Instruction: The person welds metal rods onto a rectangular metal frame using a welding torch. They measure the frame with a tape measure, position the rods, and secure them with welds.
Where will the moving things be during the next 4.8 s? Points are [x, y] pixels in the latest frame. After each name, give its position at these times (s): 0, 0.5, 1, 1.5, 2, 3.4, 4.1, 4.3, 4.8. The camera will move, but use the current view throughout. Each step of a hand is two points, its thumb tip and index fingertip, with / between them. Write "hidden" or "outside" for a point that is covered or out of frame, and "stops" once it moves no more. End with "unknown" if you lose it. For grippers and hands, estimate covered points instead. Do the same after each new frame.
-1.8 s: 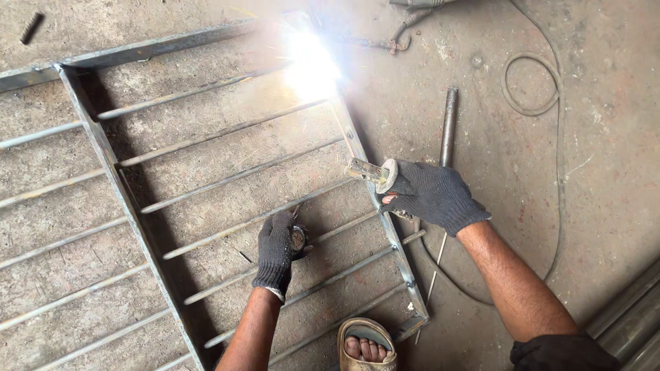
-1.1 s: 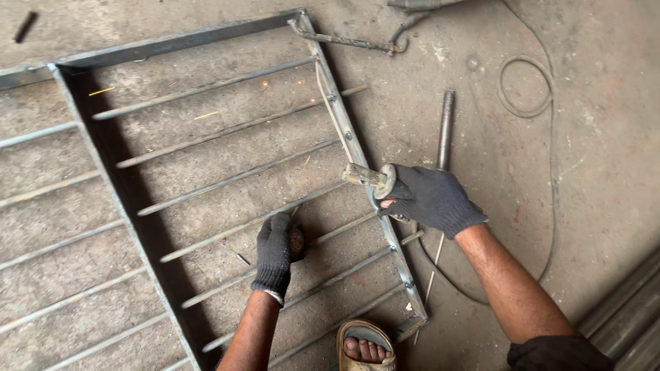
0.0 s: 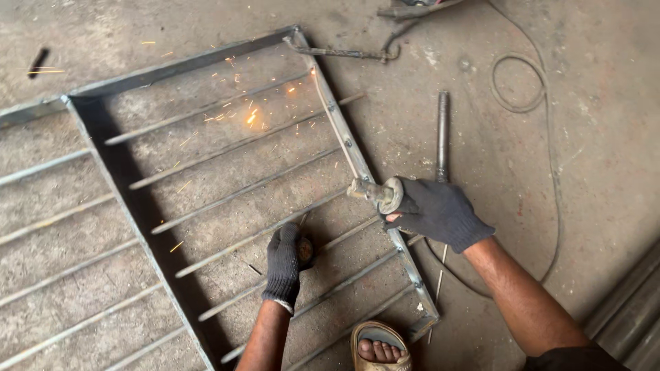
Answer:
welding torch (electrode holder): [387, 195] [465, 266] [508, 189] [547, 203] outside hidden hidden hidden outside
tape measure: [304, 249] [326, 315] outside outside outside hidden hidden hidden outside
grey welding cable: [557, 206] [572, 203] [602, 191] [604, 151] outside hidden hidden hidden outside
left hand: [293, 213]/[302, 215] [305, 285]/[319, 280] outside [346, 355]/[365, 340] outside unknown
right hand: [386, 220]/[392, 179] [434, 276]/[454, 245] [476, 190]/[498, 169] [518, 213]/[538, 189] outside unknown

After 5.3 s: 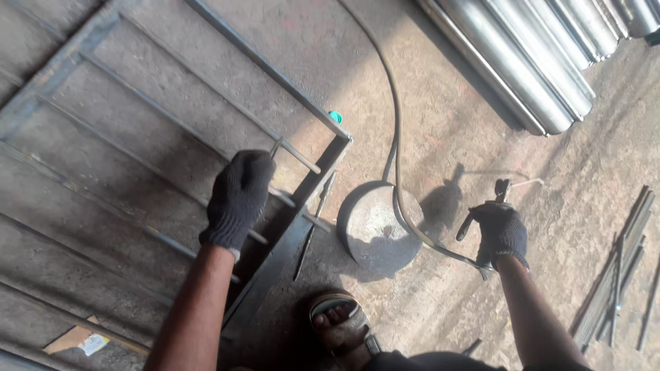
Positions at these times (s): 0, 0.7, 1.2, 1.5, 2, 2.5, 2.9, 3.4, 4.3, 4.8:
welding torch (electrode holder): [499, 204] [486, 214] stops
tape measure: [260, 249] [318, 215] [253, 236] [243, 266] [275, 217] [256, 166] [300, 184] [230, 278] [235, 273] [239, 267]
grey welding cable: [397, 108] [367, 201] stops
grey round metal rod: outside outside outside outside outside outside [57, 314] [74, 322] [88, 321] [45, 327]
left hand: [282, 141]/[277, 141] [315, 188]/[317, 179] [240, 219]/[245, 202] [225, 229]/[232, 215] [264, 191]/[259, 204] outside/[13, 367] [92, 365]/[14, 363] [100, 357]/[12, 351] [92, 344]/[57, 337] [76, 339]/[78, 347]
right hand: [459, 194]/[460, 194] [293, 253]/[289, 180] [185, 309]/[155, 230] [187, 330]/[135, 276] [204, 269]/[192, 241] [241, 182]/[252, 167] [278, 212]/[299, 199] [225, 296]/[235, 282] [228, 294]/[241, 274] [233, 281]/[251, 263]

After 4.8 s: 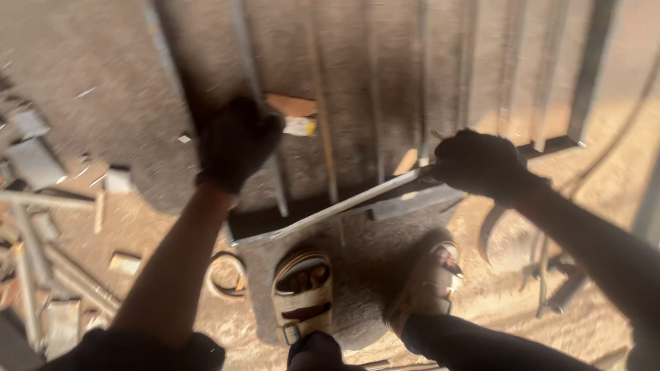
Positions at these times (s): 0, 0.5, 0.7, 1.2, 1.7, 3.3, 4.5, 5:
welding torch (electrode holder): [566, 292] [566, 292] [566, 292] [566, 272] hidden [219, 368] outside outside
tape measure: [435, 167] [419, 163] [412, 161] outside outside outside [347, 86] [305, 63]
grey welding cable: [619, 134] [619, 134] [619, 134] [576, 134] outside [356, 101] [392, 27] outside
grey round metal rod: [251, 72] outside stops
left hand: [280, 107]/[261, 113] [426, 129]/[420, 110] [433, 148]/[410, 148] outside outside outside [340, 103]/[358, 90] [298, 83]/[315, 64]
right hand: [424, 173]/[442, 171] [545, 165]/[534, 134] [560, 172]/[543, 146] [544, 256]/[537, 265] outside [207, 340]/outside [122, 255]/[161, 243] [83, 287]/[126, 280]

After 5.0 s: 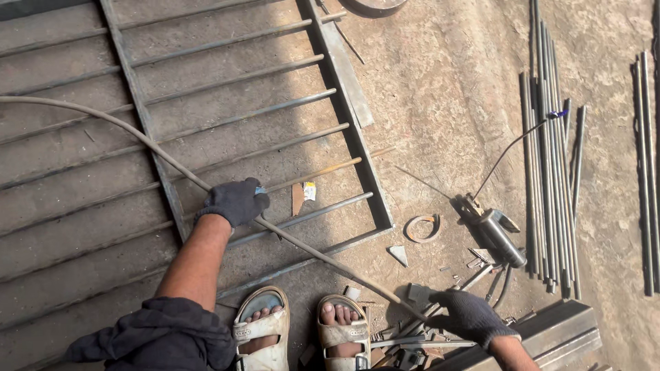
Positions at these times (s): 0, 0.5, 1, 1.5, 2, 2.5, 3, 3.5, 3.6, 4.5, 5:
tape measure: [258, 193] [282, 251] [377, 238] [380, 259] [403, 287] [391, 277] [389, 275] [367, 263] [371, 262] [386, 261] [395, 283]
grey welding cable: [196, 180] [144, 254] stops
grey round metal rod: [247, 237] [247, 237] [247, 237] [247, 237] [253, 240] [249, 243] [247, 244] [243, 244] [246, 242] [237, 246] [235, 246]
left hand: [270, 196]/[257, 186] [283, 257]/[275, 247] [387, 235]/[389, 226] [391, 259]/[376, 261] [332, 227]/[317, 207] [334, 225]/[319, 221] [339, 226]/[322, 223] [344, 227]/[318, 226] [344, 223]/[317, 230] stops
right hand: [428, 320]/[428, 296] [376, 239]/[382, 211] [364, 240]/[377, 210] [372, 266]/[383, 243] [388, 295]/[396, 283] [375, 285]/[385, 276] [376, 284]/[384, 274] [358, 268]/[362, 252] [360, 269]/[362, 252] [374, 270]/[384, 264] [382, 291]/[391, 285]

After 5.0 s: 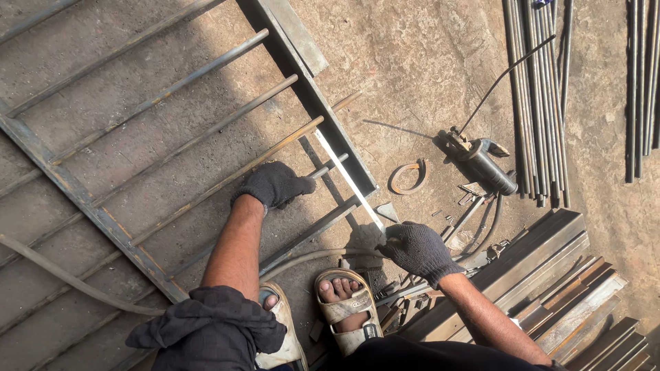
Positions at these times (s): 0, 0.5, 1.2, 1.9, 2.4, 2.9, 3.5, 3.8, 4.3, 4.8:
tape measure: [387, 235] [380, 234] [377, 234] [376, 233] [374, 230] [373, 231] [371, 227] [371, 227] [409, 253] [395, 256]
left hand: [320, 185]/[292, 201] [314, 192]/[296, 193] [313, 194]/[297, 196] [315, 192]/[296, 204] [317, 192]/[301, 194] [315, 198]/[298, 191] stops
right hand: [376, 246]/[384, 237] [368, 246]/[376, 239] [365, 246]/[374, 239] [362, 244]/[371, 238] [360, 243]/[368, 233] [360, 241]/[366, 230] [356, 239]/[365, 228] [356, 239]/[364, 228] [398, 266]/[405, 256] [385, 269]/[397, 265]

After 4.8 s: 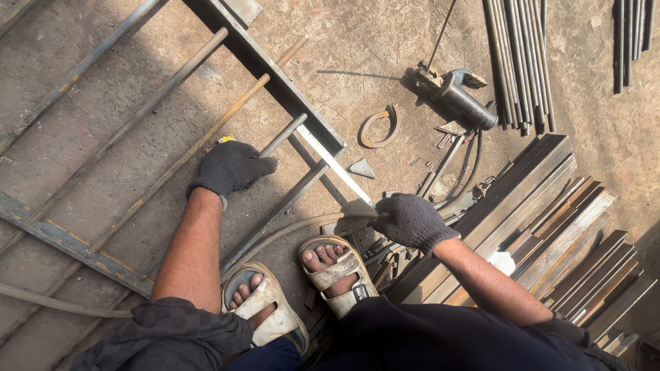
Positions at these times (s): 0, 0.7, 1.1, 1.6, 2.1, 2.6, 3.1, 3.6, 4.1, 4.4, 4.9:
tape measure: [378, 210] [378, 206] [383, 205] [380, 208] [380, 206] [386, 203] [400, 205] [412, 214] [396, 207] [382, 210] [381, 208]
grey round metal rod: [170, 242] [186, 232] [186, 229] [186, 230] [188, 230] [189, 228] [194, 229] [202, 232] [196, 230] [191, 232] [187, 232]
left hand: [280, 164]/[260, 172] [305, 191]/[254, 157] [302, 200]/[253, 142] [301, 202]/[254, 145] [301, 205]/[253, 149] [304, 200]/[257, 149] [312, 197]/[267, 155] [320, 198]/[274, 153] [315, 198]/[268, 154] [308, 202]/[259, 155] [306, 203]/[255, 154]
right hand: [370, 225]/[382, 218] [368, 221]/[377, 209] [372, 221]/[381, 212] [371, 224]/[381, 218] [374, 223]/[383, 215] [380, 221]/[388, 213] [393, 220]/[399, 208] [408, 230]/[412, 218] [391, 221]/[398, 212] [375, 226]/[383, 214] [375, 224]/[382, 213]

